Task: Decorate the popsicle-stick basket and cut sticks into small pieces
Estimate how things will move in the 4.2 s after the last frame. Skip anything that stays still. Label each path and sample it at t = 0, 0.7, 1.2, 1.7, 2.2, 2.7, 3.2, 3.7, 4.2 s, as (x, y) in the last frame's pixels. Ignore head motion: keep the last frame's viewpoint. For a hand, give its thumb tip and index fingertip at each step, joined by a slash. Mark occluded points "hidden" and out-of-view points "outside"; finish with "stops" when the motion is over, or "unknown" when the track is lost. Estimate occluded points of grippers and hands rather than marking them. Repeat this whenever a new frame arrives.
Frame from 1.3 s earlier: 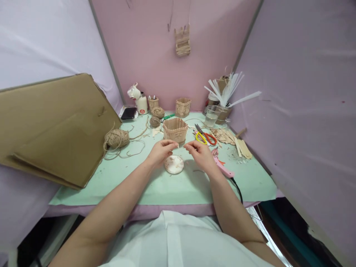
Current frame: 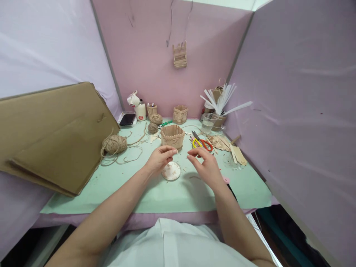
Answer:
pink hot glue gun: (226, 180) (226, 180) (226, 180) (211, 168) (214, 156) (197, 159) stops
small cut wooden stick piece: (177, 151) (179, 152) (178, 152) (172, 148) (170, 147) (171, 150) stops
left hand: (178, 151)/(176, 151) (178, 152)/(177, 151) (178, 152)/(177, 153) (172, 146)/(172, 147) (171, 145)/(170, 147) (172, 148)/(172, 149) stops
right hand: (191, 155)/(189, 154) (182, 153)/(180, 155) (181, 155)/(179, 155) (213, 172)/(217, 167) (214, 161)/(209, 160) (204, 161)/(193, 167) (202, 161)/(192, 165) (202, 160)/(191, 163) (202, 161)/(192, 166)

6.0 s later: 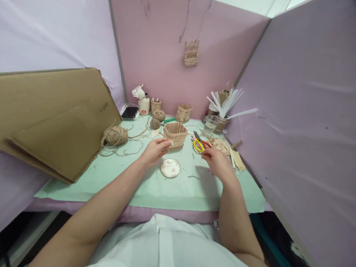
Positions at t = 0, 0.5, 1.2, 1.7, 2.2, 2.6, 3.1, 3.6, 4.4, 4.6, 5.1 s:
small cut wooden stick piece: (171, 142) (172, 143) (173, 146) stops
right hand: (204, 155)/(201, 158) (187, 166)/(183, 169) (179, 146)/(178, 146) (177, 146)/(175, 146) (176, 147)/(175, 147) (176, 147)/(175, 147) (176, 147)/(175, 147) (175, 146)/(174, 148) (174, 150)/(174, 153) stops

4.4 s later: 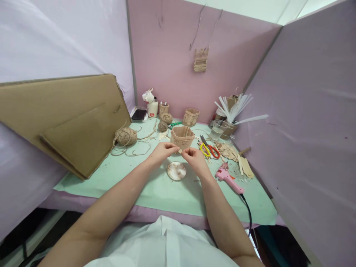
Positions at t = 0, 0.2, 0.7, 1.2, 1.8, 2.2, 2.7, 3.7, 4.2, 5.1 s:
left hand: (179, 149)/(179, 150) (179, 151)/(180, 152) (180, 149)/(181, 149) (171, 138)/(168, 143) (178, 149)/(178, 151) (177, 151)/(178, 153) (176, 148)/(176, 150) (179, 150)/(177, 152) (181, 152)/(180, 154) (179, 149)/(180, 151)

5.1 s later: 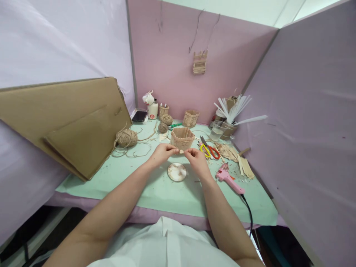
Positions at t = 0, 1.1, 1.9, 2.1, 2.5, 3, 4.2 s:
pink hot glue gun: (228, 179) (228, 179) (228, 179) (228, 179) (228, 179) (230, 178) (213, 158)
small cut wooden stick piece: (181, 151) (182, 152) (183, 149) (179, 144) (174, 140) (170, 138) (173, 141)
left hand: (180, 150)/(180, 151) (183, 155)/(185, 150) (182, 150)/(182, 142) (178, 147)/(179, 143) (173, 143)/(174, 138) (169, 139)/(172, 136) (173, 143)/(176, 139)
right hand: (185, 152)/(184, 154) (186, 153)/(184, 156) (188, 149)/(186, 152) (188, 148)/(186, 150) (218, 170)/(219, 172) (228, 184)/(235, 184) (203, 162)/(193, 163)

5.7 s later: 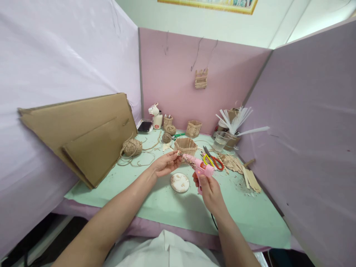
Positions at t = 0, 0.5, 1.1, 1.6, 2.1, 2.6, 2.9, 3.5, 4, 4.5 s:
pink hot glue gun: (201, 169) (201, 169) (202, 169) (221, 173) (225, 196) (221, 196) stops
popsicle-stick basket with twine trim: (186, 148) (186, 148) (186, 148) (186, 148) (186, 148) (184, 150) (182, 150) (180, 154) stops
left hand: (179, 155)/(179, 151) (178, 155)/(179, 152) (179, 156)/(181, 150) (179, 154)/(179, 150) (175, 152)/(170, 141) (175, 154)/(171, 140) (175, 155)/(172, 140) stops
right hand: (200, 173)/(193, 179) (200, 173)/(194, 179) (201, 174)/(195, 179) (217, 181)/(207, 173) (230, 202)/(233, 202) (192, 155)/(187, 144) (185, 150)/(184, 150) stops

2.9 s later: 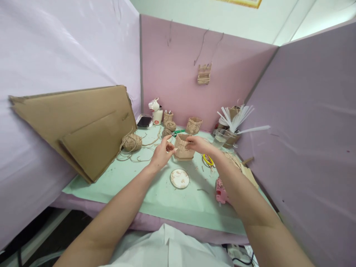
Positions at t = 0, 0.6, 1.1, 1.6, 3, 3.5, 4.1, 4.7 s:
small cut wooden stick piece: (176, 149) (175, 149) (175, 150) (176, 150) (183, 145) (184, 146) (184, 148) (181, 147)
left hand: (176, 152)/(173, 137) (175, 151)/(176, 135) (175, 152)/(175, 136) (175, 152)/(176, 137) (176, 146)/(180, 141) (178, 152)/(183, 144) (181, 156)/(184, 146) (174, 146)/(175, 139)

